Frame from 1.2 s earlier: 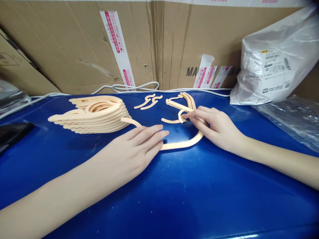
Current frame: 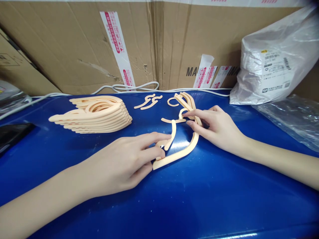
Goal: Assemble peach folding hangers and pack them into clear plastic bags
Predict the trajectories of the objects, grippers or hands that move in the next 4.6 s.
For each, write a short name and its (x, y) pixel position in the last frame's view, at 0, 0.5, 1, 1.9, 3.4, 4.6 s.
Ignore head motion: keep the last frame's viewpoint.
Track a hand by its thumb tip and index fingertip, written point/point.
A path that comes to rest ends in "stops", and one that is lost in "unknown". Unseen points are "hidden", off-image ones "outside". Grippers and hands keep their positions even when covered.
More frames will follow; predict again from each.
peach folding hanger: (188, 137) (188, 138) (188, 139) (172, 146) (156, 156) (151, 144)
small peach hanger arm extension: (176, 120) (176, 120) (176, 120) (176, 120) (176, 120) (190, 143)
left hand: (149, 155)/(161, 163) (158, 158)/(159, 160) (156, 158)/(164, 159) (148, 136)/(137, 150) (156, 140)/(157, 130) (143, 132)/(147, 134)
right hand: (188, 123)/(183, 119) (187, 123)/(183, 116) (185, 127)/(183, 120) (184, 154)/(179, 143) (182, 167)/(181, 160) (189, 135)/(195, 142)

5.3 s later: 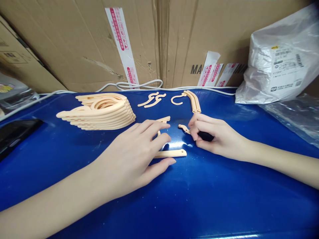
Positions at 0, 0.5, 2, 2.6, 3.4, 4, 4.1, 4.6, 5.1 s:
peach folding hanger: (163, 141) (164, 140) (173, 133) (175, 134) (175, 133) (175, 134) (176, 134) (177, 135) (177, 137)
small peach hanger arm extension: (186, 130) (195, 131) (196, 125) (199, 127) (199, 126) (199, 127) (200, 126) (197, 131) hidden
left hand: (173, 158)/(169, 145) (167, 151)/(162, 155) (171, 142)/(171, 145) (171, 141)/(173, 146) (172, 141)/(174, 144) (171, 140)/(173, 144) (171, 140)/(173, 144) (173, 142)/(173, 145) (174, 142)/(174, 148)
right hand: (197, 137)/(198, 143) (187, 134)/(196, 132) (190, 130)/(194, 141) (189, 134)/(201, 144) (189, 132)/(198, 142) (190, 131)/(200, 142) (191, 130)/(201, 141) (193, 137)/(200, 141) (195, 137)/(202, 136)

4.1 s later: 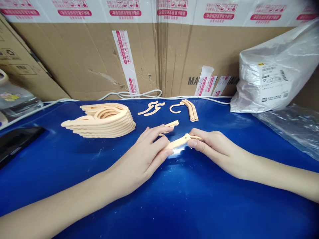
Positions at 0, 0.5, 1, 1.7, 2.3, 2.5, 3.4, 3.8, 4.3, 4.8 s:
peach folding hanger: (173, 143) (174, 145) (175, 147) (174, 148) (174, 150) (174, 151) (175, 152) (174, 152) (158, 154) (159, 155)
small peach hanger arm extension: (194, 137) (193, 141) hidden hidden (195, 150) (196, 151) (198, 154) (198, 156) (196, 156) (173, 158)
left hand: (169, 150)/(171, 153) (170, 152)/(171, 154) (172, 152)/(172, 157) (171, 154)/(171, 157) (172, 157)/(167, 164) (172, 157)/(168, 164) (173, 158)/(170, 164) (171, 160)/(169, 165) (156, 142)/(167, 137) (156, 139)/(161, 126)
right hand: (187, 141)/(196, 151) (189, 147)/(196, 150) (191, 147)/(198, 146) (189, 148)/(196, 148) (189, 151)/(197, 150) (189, 152)/(197, 151) (190, 154)/(199, 154) (191, 155)/(199, 157) (195, 171)/(188, 170) (195, 170)/(187, 175)

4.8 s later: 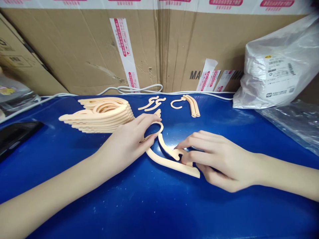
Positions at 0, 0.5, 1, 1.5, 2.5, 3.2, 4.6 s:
peach folding hanger: (159, 149) (161, 149) (160, 146) (161, 146) (180, 158) (188, 161) (178, 142)
left hand: (157, 133)/(162, 121) (152, 132)/(159, 130) (155, 132)/(158, 134) (154, 130)/(161, 127) (158, 151)/(178, 141) (165, 157)/(180, 136) (164, 153)/(169, 139)
right hand: (198, 165)/(188, 171) (191, 181)/(186, 170) (195, 164)/(192, 166) (195, 158)/(177, 150) (193, 135)/(191, 138) (193, 137)/(177, 134) (187, 140)/(189, 145)

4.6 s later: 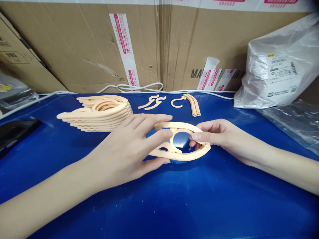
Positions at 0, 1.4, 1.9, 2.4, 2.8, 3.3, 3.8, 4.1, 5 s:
peach folding hanger: (179, 141) (179, 148) (184, 158) (89, 89) (97, 94) (95, 95) (97, 98) (96, 100) (96, 101)
left hand: (165, 152)/(170, 138) (170, 162)/(181, 135) (175, 163)/(191, 139) (91, 98)/(100, 73) (102, 105)/(109, 86) (100, 106)/(105, 86) (98, 108)/(107, 88) (87, 120)/(99, 87) (84, 115)/(92, 87)
right hand: (189, 139)/(191, 144) (189, 151)/(193, 149) (193, 140)/(191, 152) (187, 136)/(189, 144) (188, 138)/(188, 144) (187, 138)/(188, 144) stops

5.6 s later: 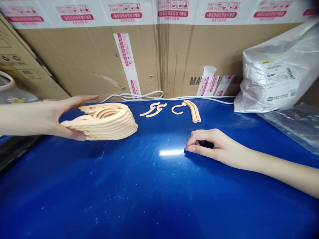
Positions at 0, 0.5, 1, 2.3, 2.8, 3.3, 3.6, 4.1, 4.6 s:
left hand: (87, 128)/(93, 97) (92, 131)/(98, 97) (98, 126)/(96, 97) (96, 127)/(100, 95) (89, 135)/(89, 95) unknown

